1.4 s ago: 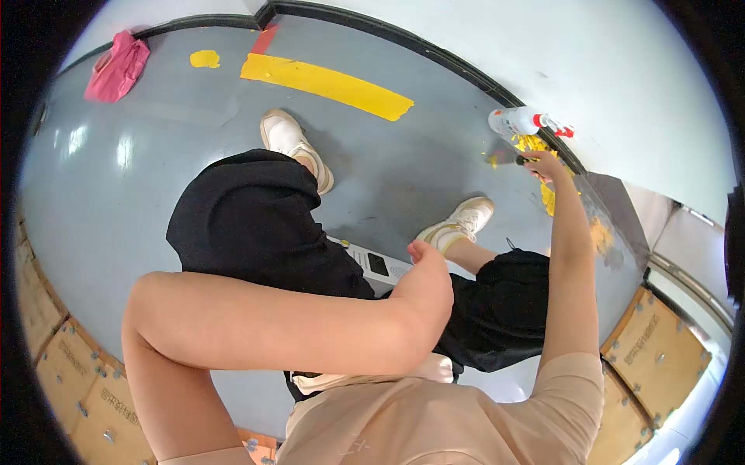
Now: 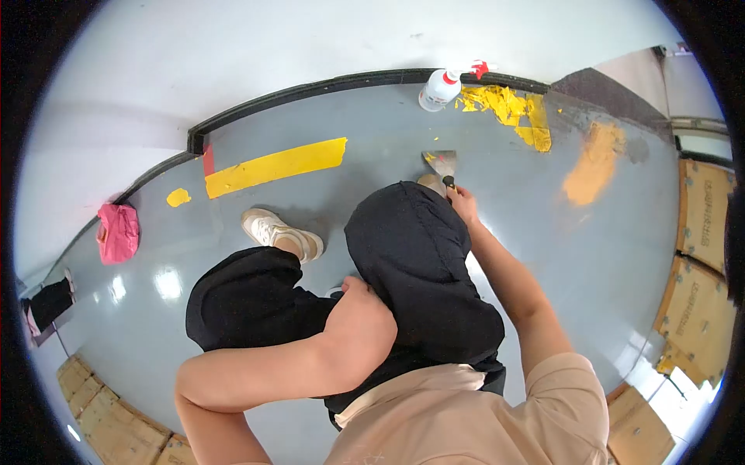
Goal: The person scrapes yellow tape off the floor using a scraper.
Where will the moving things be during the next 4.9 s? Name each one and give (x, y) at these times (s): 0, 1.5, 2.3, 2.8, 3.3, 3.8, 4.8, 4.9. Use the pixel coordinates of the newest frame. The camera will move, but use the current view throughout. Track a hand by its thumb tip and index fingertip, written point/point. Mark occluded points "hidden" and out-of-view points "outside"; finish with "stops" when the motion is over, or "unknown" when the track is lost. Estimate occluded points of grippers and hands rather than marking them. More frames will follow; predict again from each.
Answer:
metal scraper with black handle: (446, 174) (471, 213) (424, 167) (347, 117) (350, 153) (335, 155) (376, 129) (372, 134)
left hand: (365, 334)/(356, 335) (374, 333)/(373, 326) (358, 349)/(360, 333) (382, 325)/(384, 302) (375, 327)/(377, 301) (421, 390)/(428, 368) (410, 412)/(408, 395) (420, 410)/(418, 393)
right hand: (448, 184)/(447, 188) (467, 225)/(464, 229) (426, 179)/(425, 185) (365, 122)/(358, 107) (363, 158)/(355, 146) (351, 157)/(341, 145) (398, 130)/(390, 124) (391, 133)/(384, 127)

